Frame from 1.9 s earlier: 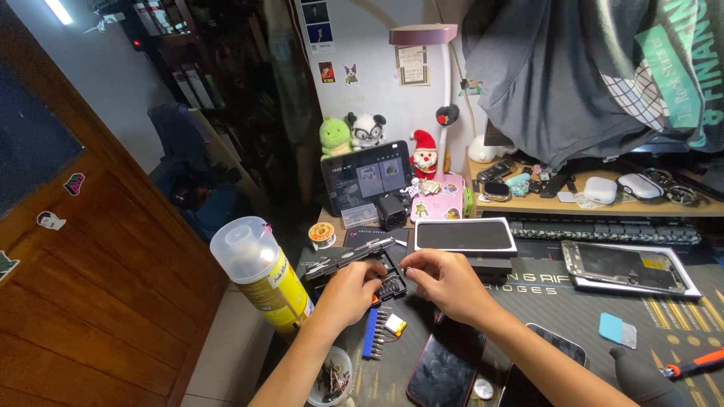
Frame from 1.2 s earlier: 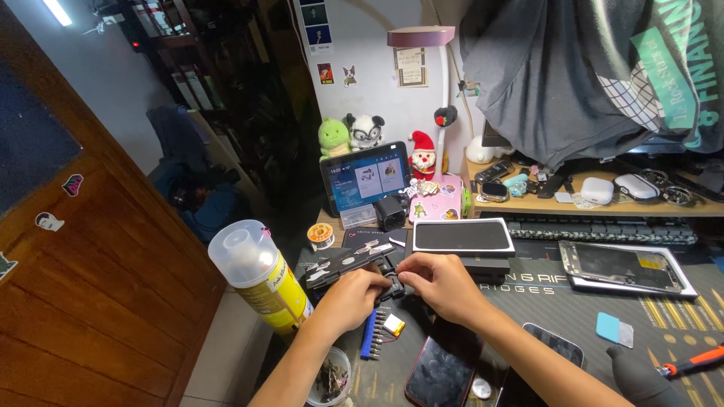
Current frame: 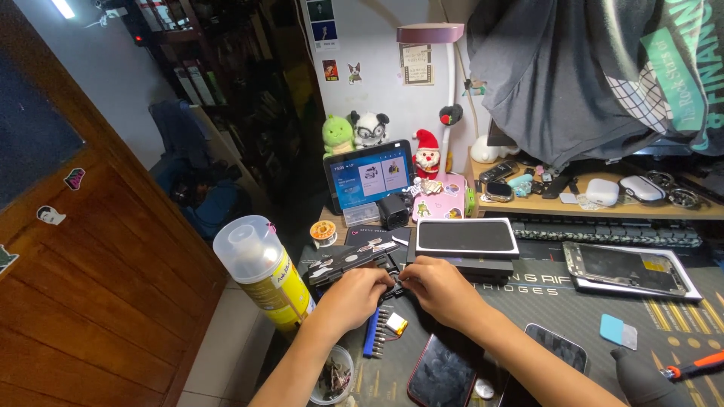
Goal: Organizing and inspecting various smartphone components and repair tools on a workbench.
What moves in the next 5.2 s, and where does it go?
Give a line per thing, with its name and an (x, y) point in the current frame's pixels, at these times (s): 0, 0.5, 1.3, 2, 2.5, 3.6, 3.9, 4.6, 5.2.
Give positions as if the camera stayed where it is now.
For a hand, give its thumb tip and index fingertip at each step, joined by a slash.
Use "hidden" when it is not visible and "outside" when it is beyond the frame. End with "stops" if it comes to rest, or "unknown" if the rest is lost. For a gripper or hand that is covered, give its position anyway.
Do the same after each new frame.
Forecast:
black tool case with stickers: (353, 270) (355, 268) (356, 270) (356, 263) (355, 268) (360, 266) (356, 260) (354, 259) (385, 255)
light blue and grey pry cards: (618, 331) (618, 331) (618, 331) (610, 325) (492, 296) (392, 281) stops
left hand: (383, 285)/(392, 285) (385, 288)/(395, 283) (383, 286)/(403, 282) (372, 264)/(382, 243) (375, 263)/(384, 244) (384, 280)/(388, 272) (372, 281)/(389, 264) (401, 264)/(408, 257) (407, 261)/(408, 250)
right hand: (407, 282)/(401, 280) (412, 282)/(404, 279) (714, 320)/(693, 312) (609, 341)/(598, 300) (491, 298)/(487, 289) (459, 212)/(444, 209) (456, 221)/(436, 215) (403, 272)/(395, 265) (409, 294)/(388, 284)

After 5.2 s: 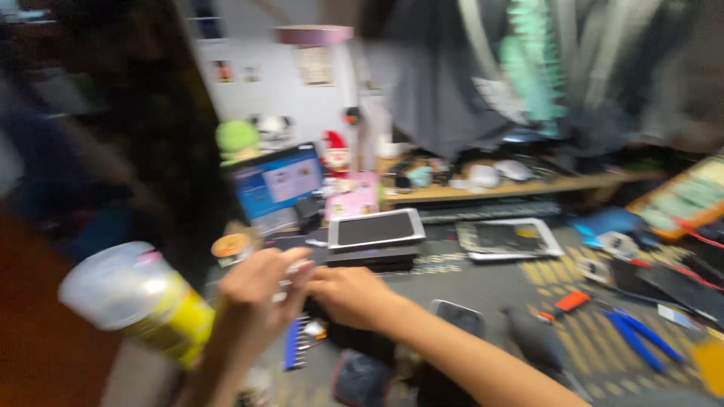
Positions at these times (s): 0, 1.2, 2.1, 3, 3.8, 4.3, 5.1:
black tool case with stickers: (283, 266) (281, 280) (243, 270) (242, 280) (270, 275) (274, 282) (270, 275)
orange and black screwdriver: (565, 305) (549, 260) hidden hidden hidden hidden hidden
blue screwdriver bit holder: (294, 344) (294, 344) (294, 344) (294, 344) (294, 344) (291, 328) (281, 277)
left hand: (307, 269)/(308, 256) (259, 259)/(264, 242) (207, 235)/(247, 212) (224, 240)/(256, 221) (278, 300)/(282, 261) (257, 275)/(263, 241) (260, 269)/(268, 247)
right hand: (324, 299)/(301, 292) (554, 276)/(543, 258) (255, 259)/(253, 255) (282, 267)/(278, 274) (312, 287)/(303, 285) (286, 364)/(293, 352) (294, 274)/(284, 264)

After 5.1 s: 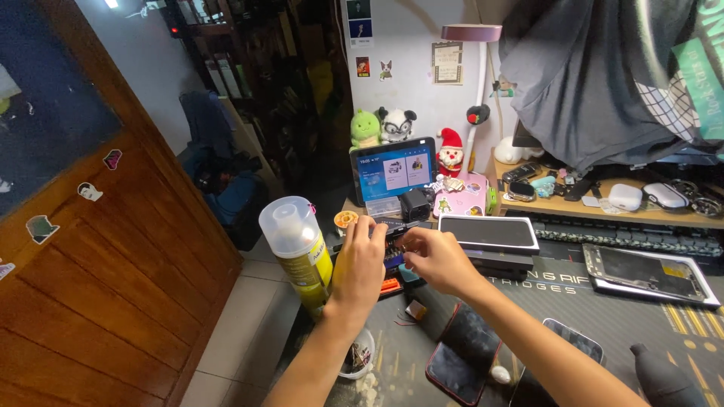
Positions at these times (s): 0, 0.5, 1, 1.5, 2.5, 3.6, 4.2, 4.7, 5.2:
black tool case with stickers: (385, 254) (388, 256) (389, 257) (390, 254) (388, 250) (377, 257) (376, 254) (372, 262) (377, 271)
left hand: (377, 247)/(388, 228) (380, 248)/(388, 229) (381, 250)/(389, 230) (380, 250)/(387, 230) (377, 248)/(388, 232) (369, 287)/(382, 278) (365, 293)/(380, 279) (360, 289)/(374, 281) (368, 298)/(383, 288)
right hand: (406, 259)/(398, 248) (414, 248)/(405, 243) (428, 247)/(418, 238) (417, 260)/(410, 258) (391, 277)/(382, 269) (414, 279)/(403, 273) (411, 284)/(407, 279) (413, 288)/(407, 280) (424, 328)/(410, 311)

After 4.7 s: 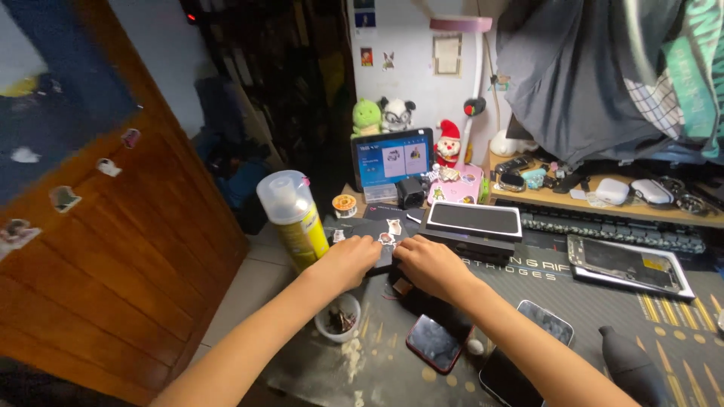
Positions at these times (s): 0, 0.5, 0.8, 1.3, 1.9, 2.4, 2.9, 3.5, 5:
small battery with yellow tape: (402, 287) (404, 287) (384, 291) (342, 301) (337, 305) (340, 305) hidden hidden hidden
clear plastic cup of small parts: (338, 319) (338, 319) (338, 319) (338, 319) (338, 319) (338, 319) (340, 317) (337, 315) (344, 352)
left hand: (356, 265)/(369, 258) (360, 267)/(374, 259) (348, 291)/(353, 280) (335, 301)/(335, 297) (330, 317)/(329, 312) (330, 320)/(327, 321) (333, 341)/(335, 334) (332, 340)/(332, 332) (367, 384)/(330, 315)
right hand: (405, 265)/(400, 258) (411, 300)/(399, 285) (398, 295)/(403, 289) (341, 314)/(342, 304) (342, 308)/(340, 307) (342, 306)/(351, 305) (355, 303)/(375, 311) (361, 300)/(370, 301) (456, 352)/(463, 327)

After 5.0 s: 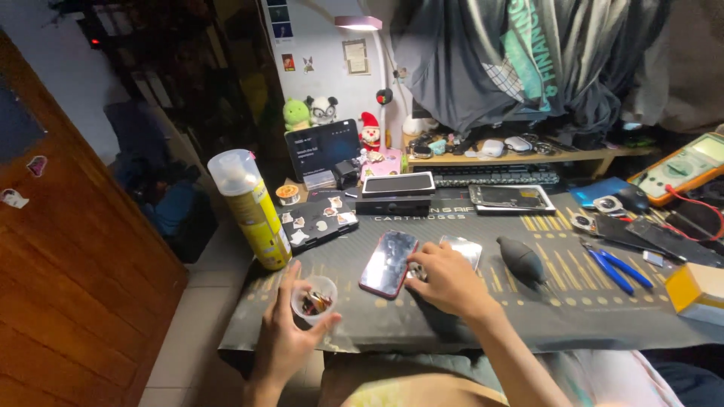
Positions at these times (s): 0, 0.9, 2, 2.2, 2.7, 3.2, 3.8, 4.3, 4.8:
clear plastic cup of small parts: (315, 301) (455, 255) (565, 241) stops
phone screen assembly with metal backing: (673, 244) (673, 244) (679, 233) (678, 231) outside outside outside (719, 242) (568, 230)
black phone back panel: (622, 232) (622, 232) (622, 232) (622, 232) (622, 232) (660, 241) (668, 227) (562, 184) (471, 179)
left hand: (339, 318)/(297, 267) (475, 274)/(446, 214) (577, 258)/(577, 229) (581, 261)/(576, 227) (611, 208)/(593, 201) (626, 253)/(632, 219) (636, 242)/(636, 206) (538, 192)/(533, 188) (456, 200)/(459, 186)
right hand: (407, 282)/(409, 263) (470, 248)/(464, 248) (688, 251)/(683, 226) (679, 258)/(680, 222) outside/(721, 191) outside outside outside (596, 259)/(577, 221)

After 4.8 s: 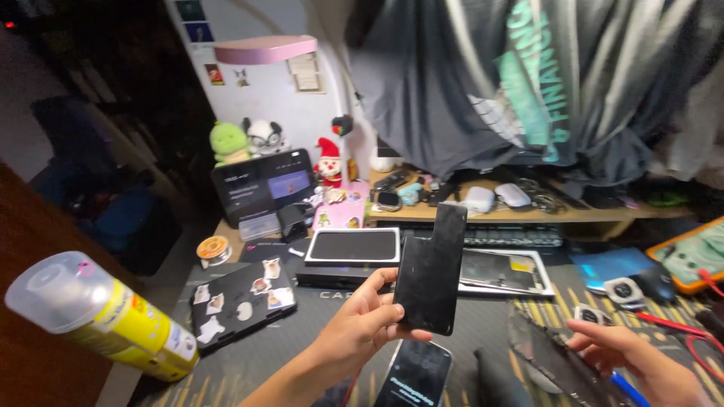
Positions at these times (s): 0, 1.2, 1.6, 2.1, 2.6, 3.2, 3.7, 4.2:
phone screen assembly with metal backing: (560, 364) (469, 327) (468, 314) (468, 314) (468, 314) (468, 314) (468, 314) hidden
black phone back panel: (431, 274) (384, 290) (393, 299) (405, 312) (403, 314) (399, 312) (401, 315) (412, 334)
left hand: (406, 309)/(415, 279) (360, 338)/(375, 291) (367, 337)/(379, 300) (376, 347)/(393, 318) (375, 348)/(390, 320) (375, 349)/(390, 319) (377, 355)/(391, 324) unknown
right hand: (594, 399)/(573, 326) (472, 360)/(482, 300) (458, 343)/(453, 289) (428, 355)/(444, 365) (420, 377)/(411, 354) (414, 373)/(395, 346) (413, 373)/(393, 351) (436, 329)/(433, 323)

